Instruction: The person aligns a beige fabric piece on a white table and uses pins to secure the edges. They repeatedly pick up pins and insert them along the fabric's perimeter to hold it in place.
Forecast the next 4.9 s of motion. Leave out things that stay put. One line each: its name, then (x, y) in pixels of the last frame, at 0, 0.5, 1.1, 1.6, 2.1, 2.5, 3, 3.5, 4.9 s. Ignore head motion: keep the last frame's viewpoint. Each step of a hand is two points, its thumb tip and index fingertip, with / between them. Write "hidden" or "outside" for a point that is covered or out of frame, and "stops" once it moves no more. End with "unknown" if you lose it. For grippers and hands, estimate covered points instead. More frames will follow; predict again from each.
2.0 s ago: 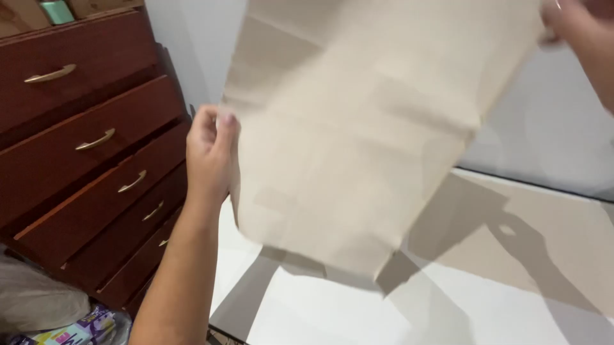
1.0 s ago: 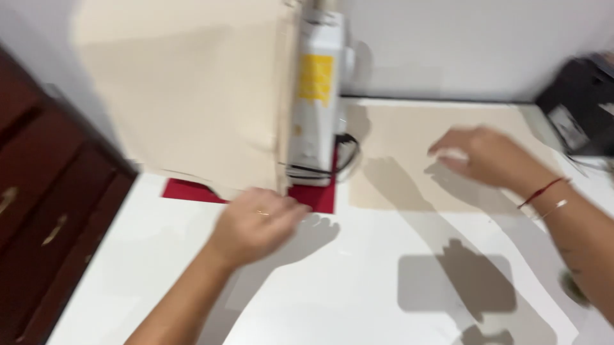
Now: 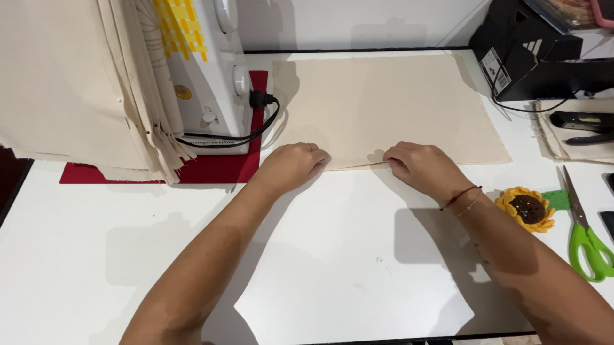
beige fabric piece with frayed edge: (384, 111) (381, 112) (379, 110) (377, 89) (392, 148) (328, 237) (324, 223) stops
dark blue thread snips: hidden hidden hidden hidden (545, 285) (545, 285) (545, 285) (563, 297) (503, 302)
left hand: (320, 171)/(323, 161) (321, 170)/(325, 161) (316, 161)/(327, 157) (333, 110)/(336, 105) (292, 164)/(299, 171) outside/(253, 312) (229, 276)/(242, 244) (357, 342)/(366, 294) outside/(455, 328)
right hand: (392, 161)/(390, 161) (391, 166)/(388, 161) (388, 165)/(386, 163) (416, 136)/(411, 122) (571, 222)/(555, 167) (430, 313)/(416, 282) (403, 253)/(393, 215) (555, 287)/(554, 268) (516, 307)/(506, 288)

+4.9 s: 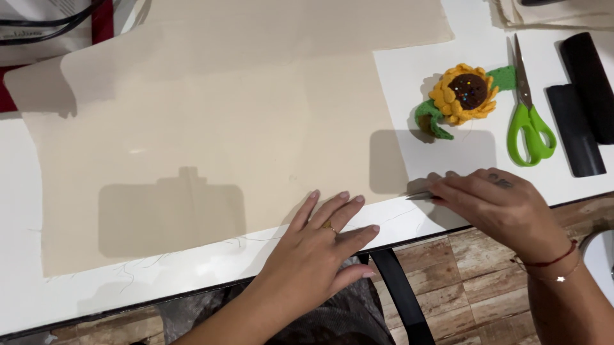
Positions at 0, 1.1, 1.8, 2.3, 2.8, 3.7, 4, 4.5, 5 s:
dark blue thread snips: (429, 196) (332, 207) (326, 209) (295, 217) (249, 225) (237, 226) (234, 228) (196, 232) (206, 234)
left hand: (373, 274)/(374, 232) (324, 275)/(307, 223) (330, 282)/(314, 236) (289, 303)/(285, 278) (249, 279)/(231, 241) (219, 287)/(205, 258) (205, 293)/(197, 263) (162, 308)/(151, 255) (183, 305)/(162, 277)
right hand: (442, 199)/(432, 180) (354, 208)/(333, 201) (357, 198)/(329, 200) (316, 214)/(290, 206) (284, 209)/(249, 212) (267, 215)/(234, 215) (263, 216)/(235, 214) (222, 240)/(191, 220) (235, 231)/(205, 223)

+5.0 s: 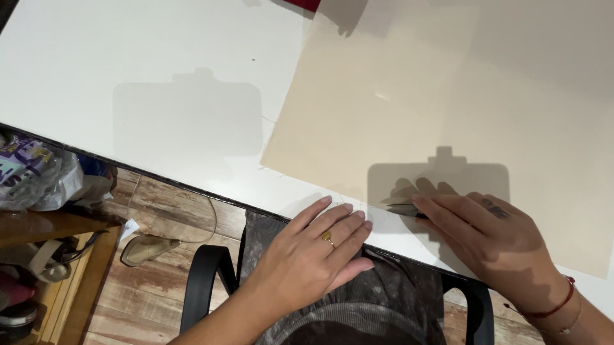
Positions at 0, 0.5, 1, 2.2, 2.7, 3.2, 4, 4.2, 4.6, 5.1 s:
dark blue thread snips: (409, 210) (404, 213) (398, 212) (380, 203) (361, 196) (395, 208) (546, 222) (604, 267) outside outside
left hand: (374, 263)/(367, 228) (374, 251)/(364, 202) (377, 257)/(371, 217) (362, 273)/(355, 237) (360, 270)/(350, 238) (350, 267)/(341, 241) (319, 257)/(317, 232) (432, 317)/(430, 262) outside/(587, 308) outside
right hand: (438, 222)/(423, 201) (424, 234)/(413, 203) (417, 227)/(409, 203) (398, 220)/(387, 194) (391, 204)/(367, 189) (416, 224)/(404, 202) (531, 221)/(538, 192) (589, 267)/(612, 243) outside outside

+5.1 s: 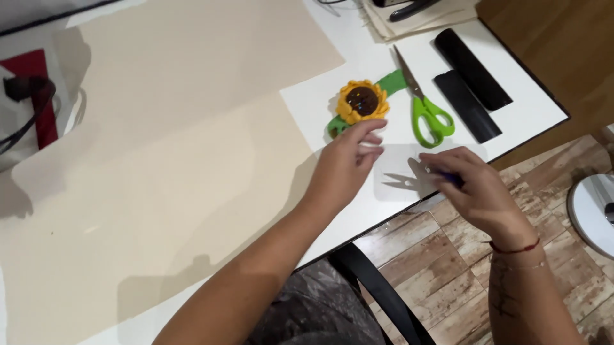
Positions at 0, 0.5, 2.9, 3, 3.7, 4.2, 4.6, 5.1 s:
dark blue thread snips: (449, 176) (429, 173) (403, 138) (402, 144) (403, 161) stops
crocheted sunflower pincushion: (362, 102) (362, 102) (362, 102) (362, 102) (362, 102) (350, 103) (352, 103) (348, 101)
left hand: (376, 156)/(386, 125) (400, 225)/(388, 182) unknown
right hand: (430, 182)/(420, 157) (416, 183)/(414, 168) (408, 138)/(403, 124) (411, 135)/(405, 121) (370, 102)/(367, 100) (361, 98)/(360, 95) (363, 97)/(373, 99) (367, 99)/(371, 98)

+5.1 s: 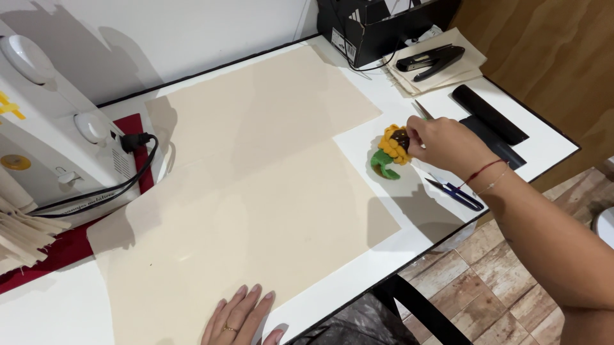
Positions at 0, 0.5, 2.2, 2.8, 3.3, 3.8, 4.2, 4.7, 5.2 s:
beige fabric piece with frayed edge: (240, 236) (240, 236) (240, 236) (240, 236) (240, 236) (223, 256) (217, 262) (216, 263) (212, 267)
bunch of three ball-head pins: hidden hidden (285, 220) (274, 235) stops
left hand: (280, 324)/(271, 295) (279, 322)/(270, 295) (264, 338)/(263, 318) outside outside outside outside outside outside
right hand: (416, 141)/(419, 140) (406, 143)/(400, 133) (294, 217)/(294, 214) (296, 212)/(279, 207) (291, 272)/(273, 266) outside outside/(208, 344) outside outside

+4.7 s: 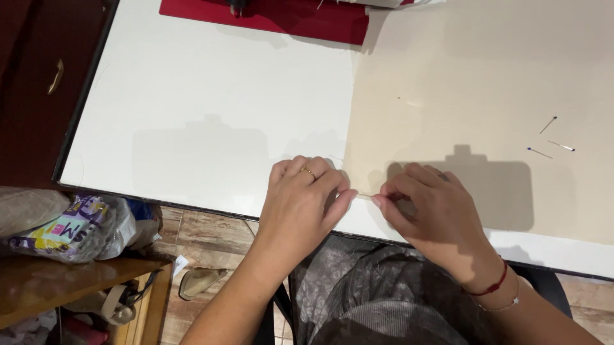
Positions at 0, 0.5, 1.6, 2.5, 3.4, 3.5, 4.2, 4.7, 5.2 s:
beige fabric piece with frayed edge: (485, 125) (474, 124) (478, 127) (491, 129) (524, 126) (529, 125) (560, 117) stops
left hand: (353, 193)/(343, 192) (349, 192)/(340, 195) (374, 237)/(357, 201) (392, 263)/(368, 200) (413, 272)/(398, 206) (417, 271)/(397, 206) (434, 268)/(420, 207) (460, 277)/(440, 212) (475, 284)/(456, 216)
right hand: (378, 201)/(389, 199) (372, 199)/(390, 204) (373, 199)/(395, 205) (393, 204)/(404, 207) (433, 215)/(440, 214) (432, 212)/(441, 214) (455, 216)/(463, 214) (470, 222)/(478, 220) (485, 226)/(498, 225)

